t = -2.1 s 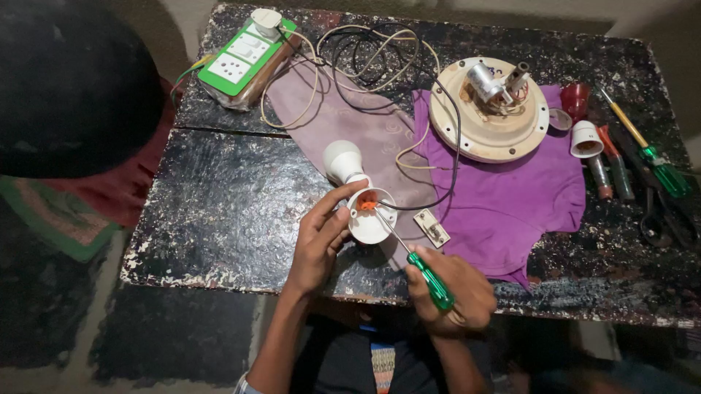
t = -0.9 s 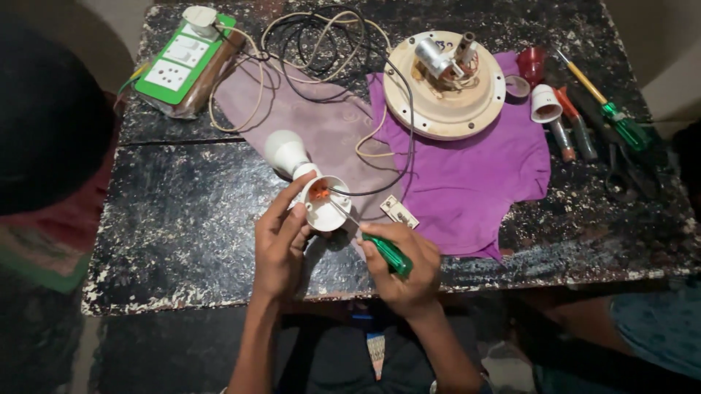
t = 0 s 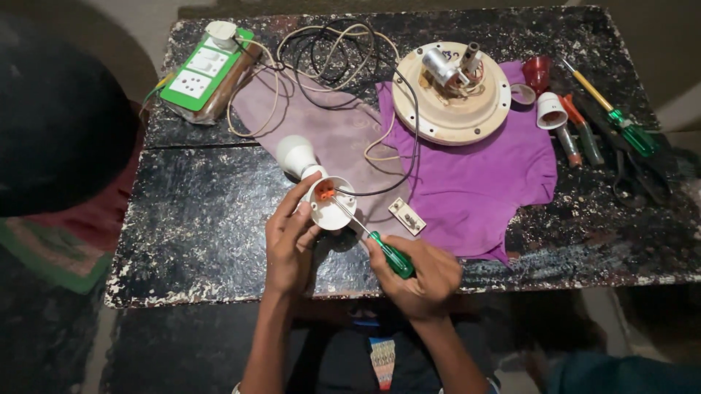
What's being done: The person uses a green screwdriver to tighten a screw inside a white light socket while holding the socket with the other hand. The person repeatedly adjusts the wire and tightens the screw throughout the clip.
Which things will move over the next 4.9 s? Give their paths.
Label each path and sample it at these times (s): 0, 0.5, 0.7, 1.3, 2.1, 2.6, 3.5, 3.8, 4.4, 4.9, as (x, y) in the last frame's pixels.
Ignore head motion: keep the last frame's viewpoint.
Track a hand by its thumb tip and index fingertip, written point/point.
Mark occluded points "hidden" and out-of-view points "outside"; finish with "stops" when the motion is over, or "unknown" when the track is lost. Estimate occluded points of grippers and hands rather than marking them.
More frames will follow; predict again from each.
green-handled screwdriver: (375, 236) (379, 234) (380, 234) (379, 227) (377, 229) (380, 225) (354, 211) (368, 228) (371, 222) (374, 223)
right hand: (372, 239)/(388, 237) (377, 237)/(392, 233) (376, 236)/(393, 231) (371, 228)/(378, 216) (368, 229)/(374, 215) (374, 225)/(375, 214) (367, 234)/(360, 214) (375, 227)/(377, 207) (377, 231)/(371, 212) (371, 227)/(378, 213)

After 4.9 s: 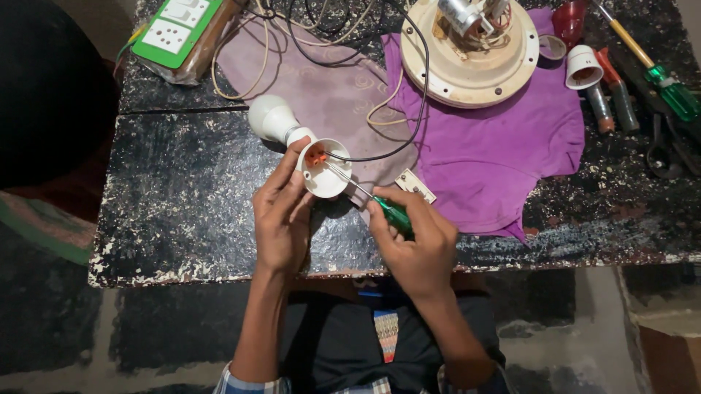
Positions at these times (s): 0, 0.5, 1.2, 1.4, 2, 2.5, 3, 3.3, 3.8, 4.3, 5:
green-handled screwdriver: (376, 199) (376, 201) (372, 203) (377, 197) (377, 200) (377, 198) (347, 180) (341, 174) (376, 194) (382, 200) (375, 205)
right hand: (372, 204)/(380, 189) (374, 203)/(377, 187) (366, 213)/(361, 188) (364, 215)/(360, 200) (368, 193)/(366, 181) (366, 191)/(364, 183) (356, 202)/(354, 179) (363, 197)/(349, 170) (376, 202)/(357, 168) (367, 193)/(361, 193) (366, 203)/(365, 197)

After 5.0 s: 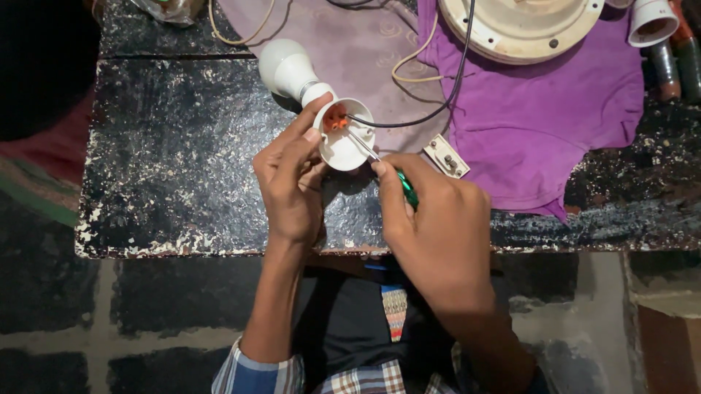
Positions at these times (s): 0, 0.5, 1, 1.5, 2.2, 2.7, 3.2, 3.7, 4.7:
green-handled screwdriver: (395, 172) (386, 176) (398, 159) (408, 175) (399, 180) (397, 174) (399, 175) (379, 158) (391, 154)
left hand: (311, 134)/(325, 99) (312, 134)/(324, 101) (314, 127)/(325, 94) (300, 131)/(320, 95) (303, 132)/(321, 94) (300, 129)/(318, 94) (303, 131)/(321, 94) (313, 131)/(327, 97) (327, 129)/(339, 101)
right hand: (385, 169)/(383, 162) (375, 171)/(380, 163) (402, 176)/(381, 138) (399, 179)/(409, 155) (388, 180)/(398, 161) (383, 176)/(385, 148) (395, 179)/(385, 160) (388, 184)/(386, 153) (400, 164)/(395, 141)

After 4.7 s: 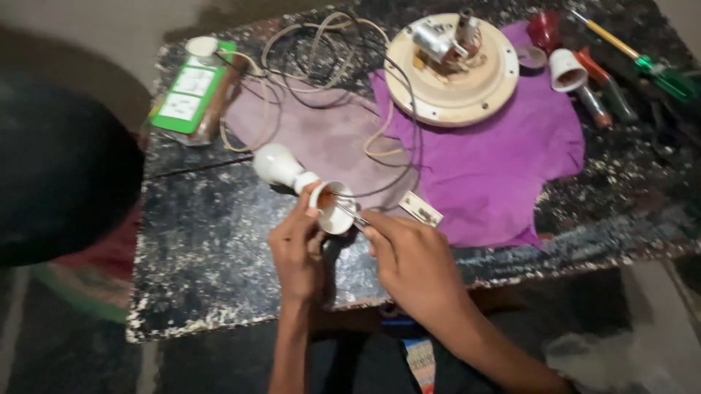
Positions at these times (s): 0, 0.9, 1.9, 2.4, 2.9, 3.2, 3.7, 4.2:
green-handled screwdriver: (363, 222) (375, 232) (368, 230) (340, 208) (336, 206) (367, 228) (370, 226) (345, 211)
left hand: (311, 210)/(319, 184) (299, 211)/(309, 179) stops
right hand: (370, 229)/(365, 211) (375, 253)/(346, 211) (356, 227)/(338, 214) (352, 237)/(343, 206) (361, 228)/(348, 202) (355, 225)/(350, 208) stops

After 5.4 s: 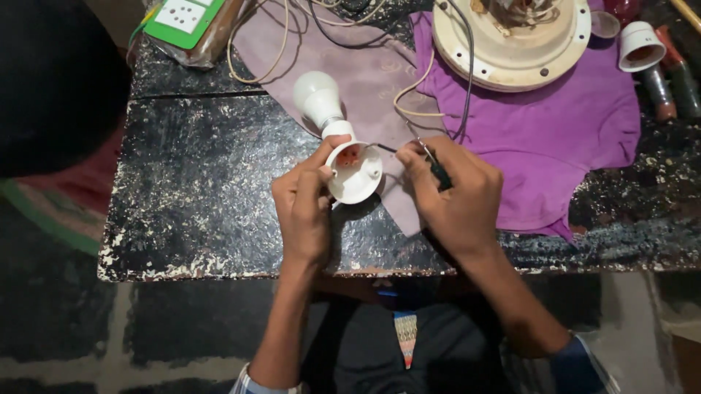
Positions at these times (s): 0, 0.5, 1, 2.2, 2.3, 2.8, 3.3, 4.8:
green-handled screwdriver: (436, 167) (422, 170) (418, 174) (413, 170) (414, 173) (399, 171) (381, 173) (409, 218)
black wire: (466, 115) (467, 122) (461, 126) (462, 118) (462, 120) (465, 122) (463, 117) (462, 129)
left hand: (324, 168)/(346, 140) (325, 177)/(347, 146) (332, 182)/(355, 149) (339, 181)/(363, 151) (340, 181)/(362, 151) (341, 184)/(361, 154) (347, 185)/(368, 155) (327, 176)/(347, 144)
right hand: (405, 153)/(412, 150) (397, 165)/(407, 160) (393, 169)/(403, 164) (398, 172)/(404, 156) (394, 169)/(398, 148) (400, 176)/(397, 155) (381, 181)/(385, 162) (404, 207)/(407, 196)

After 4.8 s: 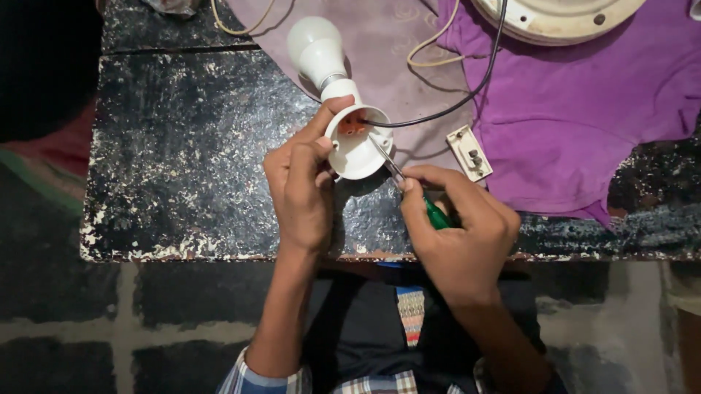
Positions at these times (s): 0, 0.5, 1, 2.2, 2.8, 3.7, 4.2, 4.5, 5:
green-handled screwdriver: (416, 193) (410, 193) (378, 156) (424, 190) (421, 191) (414, 191) (414, 181) (399, 168) (427, 186)
left hand: (323, 142)/(347, 105) (321, 142)/(345, 104) (335, 143)/(352, 102) (321, 141)/(349, 107) (322, 142)/(347, 107) (330, 139)/(354, 103) (337, 139)/(358, 100) (331, 136)/(355, 96) (328, 132)/(353, 100)
right hand: (411, 179)/(415, 167) (400, 180)/(405, 163) (386, 178)/(390, 161) (418, 192)/(417, 173) (416, 193)/(417, 172) (403, 187)/(411, 171) (398, 175)/(409, 179) (404, 161)/(396, 162) (418, 187)/(432, 168)

